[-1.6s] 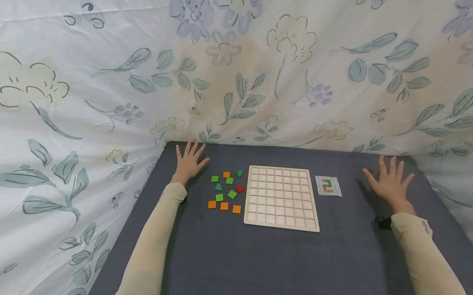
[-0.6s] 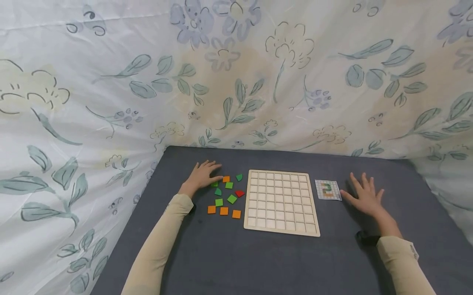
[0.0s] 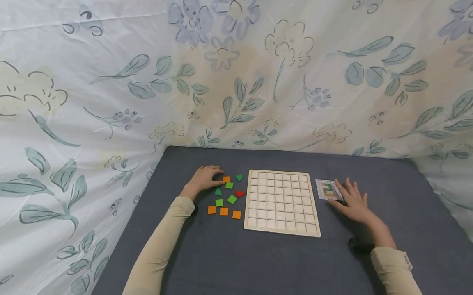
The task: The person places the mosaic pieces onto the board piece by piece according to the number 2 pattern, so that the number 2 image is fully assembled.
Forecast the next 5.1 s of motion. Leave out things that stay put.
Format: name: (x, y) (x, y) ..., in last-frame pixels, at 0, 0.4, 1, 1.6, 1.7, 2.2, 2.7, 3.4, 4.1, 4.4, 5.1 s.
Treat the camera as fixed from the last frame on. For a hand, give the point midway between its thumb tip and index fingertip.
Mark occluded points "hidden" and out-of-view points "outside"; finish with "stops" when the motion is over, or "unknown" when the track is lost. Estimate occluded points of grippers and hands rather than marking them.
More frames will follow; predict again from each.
orange square tile: (226, 179) (226, 179) (227, 178) (231, 177) (233, 176) (239, 177) (248, 178) (261, 181) (268, 180) (270, 181) (271, 183)
left hand: (226, 178) (226, 180) (226, 180) (231, 178) (232, 178) (238, 178) (248, 179) (261, 182) (269, 181) (270, 182) (272, 183)
right hand: (335, 190) (326, 199) (318, 207) (317, 209) (317, 209) (317, 212) stops

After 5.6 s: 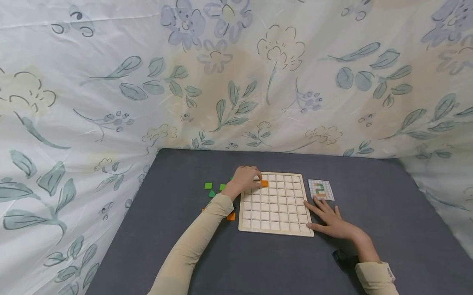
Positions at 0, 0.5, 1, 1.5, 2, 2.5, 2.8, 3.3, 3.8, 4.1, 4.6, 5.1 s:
left hand: (264, 184) (259, 181) (249, 178) (240, 177) (234, 177) (225, 178) (221, 180) (215, 182) (211, 185) (208, 187) (209, 187) (213, 186)

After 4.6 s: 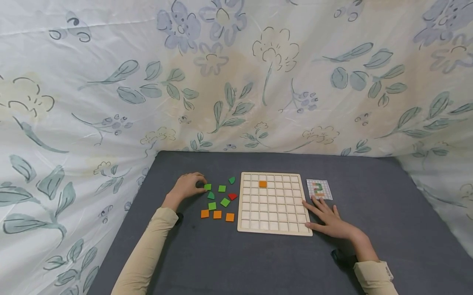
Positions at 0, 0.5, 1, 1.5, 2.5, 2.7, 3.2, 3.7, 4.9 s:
light green square tile: (208, 187) (212, 186) (220, 184) (229, 182) (247, 182) (251, 183) (259, 184) (266, 183) (272, 185)
left hand: (208, 188) (212, 187) (221, 186) (229, 184) (249, 184) (252, 185) (259, 185) (267, 185) (273, 186)

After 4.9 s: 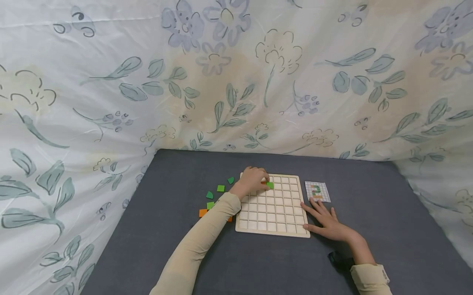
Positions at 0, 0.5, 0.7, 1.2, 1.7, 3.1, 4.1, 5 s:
dark green quarter-circle tile: (231, 180) (231, 180) (231, 180) (231, 180) (231, 180) (231, 180) (231, 180) (241, 179)
left hand: (271, 187) (271, 187) (270, 187) (264, 184) (257, 181) (235, 182) (232, 183) (242, 181)

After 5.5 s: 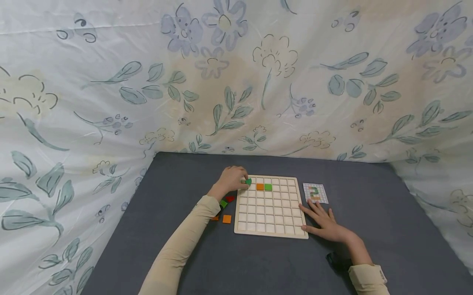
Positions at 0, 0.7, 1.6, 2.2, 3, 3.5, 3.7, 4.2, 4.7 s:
dark green quarter-circle tile: (248, 182) (261, 184) (271, 188) (273, 189) stops
left hand: (250, 184) (263, 187) (273, 191) (275, 189) (277, 190) (278, 189) (278, 189) (275, 187) (267, 185)

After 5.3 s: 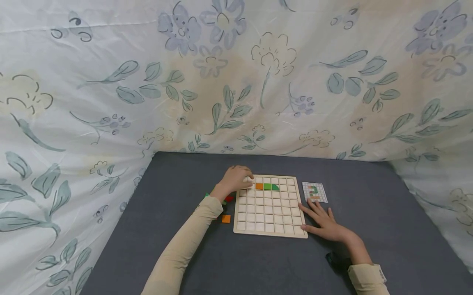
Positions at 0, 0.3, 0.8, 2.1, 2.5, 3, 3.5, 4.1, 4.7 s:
light green square tile: (218, 190) (218, 190) (218, 190) (218, 190) (219, 190) (222, 189) (234, 186) (252, 186) (264, 190)
left hand: (255, 183) (249, 183) (240, 185) (221, 191) (219, 192) (222, 191) (234, 188) (252, 188) (265, 192)

